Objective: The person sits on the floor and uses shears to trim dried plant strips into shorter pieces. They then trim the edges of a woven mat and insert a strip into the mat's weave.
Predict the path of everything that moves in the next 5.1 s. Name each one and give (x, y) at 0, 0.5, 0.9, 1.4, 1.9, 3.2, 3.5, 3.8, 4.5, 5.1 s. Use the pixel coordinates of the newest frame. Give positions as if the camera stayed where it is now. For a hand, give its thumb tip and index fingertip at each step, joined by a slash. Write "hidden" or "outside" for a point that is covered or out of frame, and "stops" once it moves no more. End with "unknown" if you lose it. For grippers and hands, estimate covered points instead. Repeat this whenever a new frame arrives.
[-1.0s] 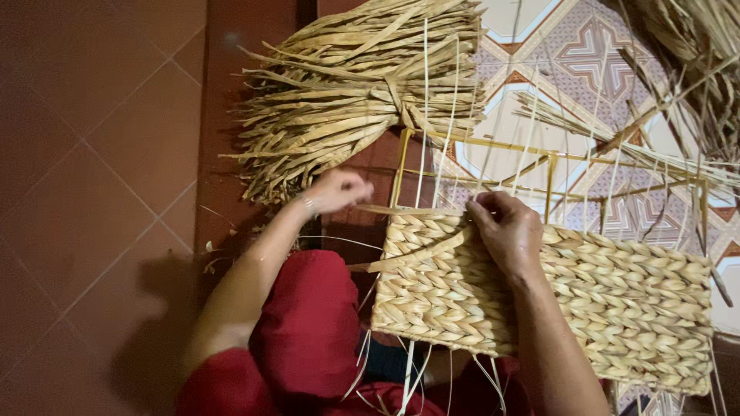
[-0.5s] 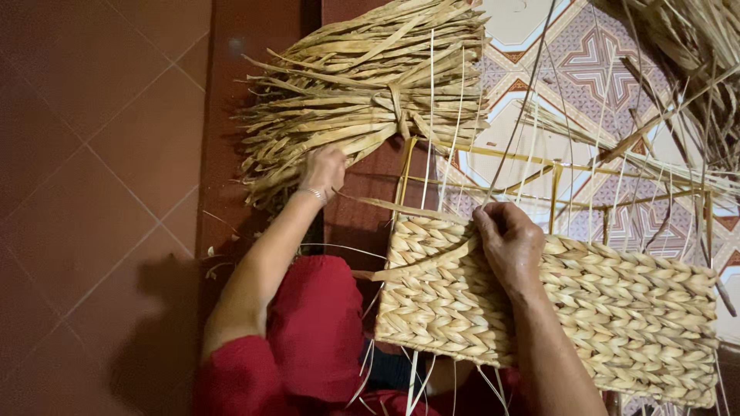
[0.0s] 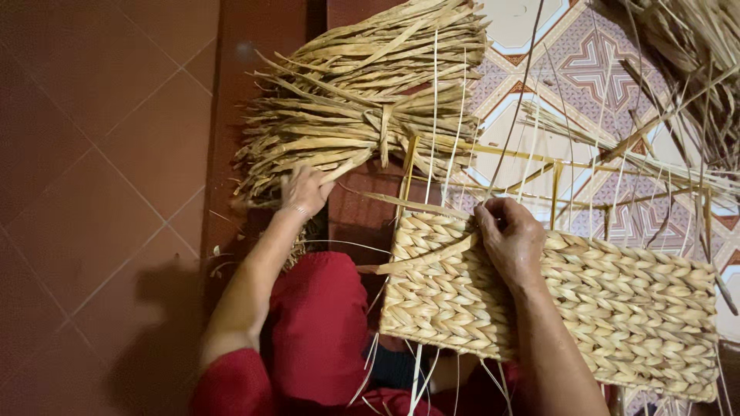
tied bundle of dried plant strips: (347, 133) (354, 133) (357, 158) stops
long flat dried plant strip: (393, 44) (393, 44) (393, 44) (401, 29) (415, 209) (377, 194) (381, 198) (382, 199) (413, 186) (394, 109)
left hand: (331, 182)/(324, 174) (378, 137)/(373, 97) (377, 131)/(364, 113) (375, 80)/(370, 68) (326, 211)/(355, 215) (458, 219)/(453, 213) (458, 231)/(455, 228) (453, 242)/(454, 232) (415, 193)/(410, 188) (445, 197)/(452, 200)
right hand: (479, 208)/(487, 208) (480, 216)/(487, 213) (481, 219)/(489, 216) (479, 223)/(489, 218) (443, 238)/(435, 202) (486, 235)/(484, 230) (485, 240)/(486, 239) (473, 219)/(482, 207) (459, 224)/(457, 218) (462, 220)/(463, 222)

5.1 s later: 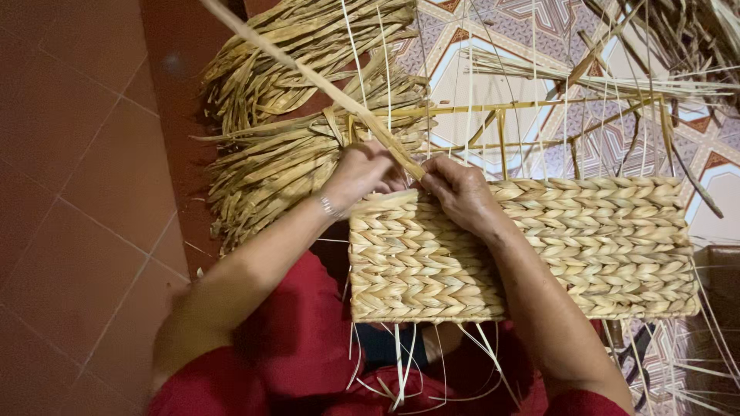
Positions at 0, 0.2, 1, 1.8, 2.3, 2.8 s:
long flat dried plant strip: (318, 81) (301, 187) (357, 196) (358, 173) (348, 157) (332, 174)
left hand: (399, 160)/(409, 162) (384, 177)/(401, 178) (357, 193)/(347, 194) (348, 160)/(352, 158) (387, 168)/(382, 165) (348, 157)/(375, 172)
right hand: (424, 180)/(426, 182) (414, 181)/(413, 174) (410, 178)/(417, 178) (403, 192)/(405, 189) (410, 182)/(412, 177) (397, 177)/(397, 165)

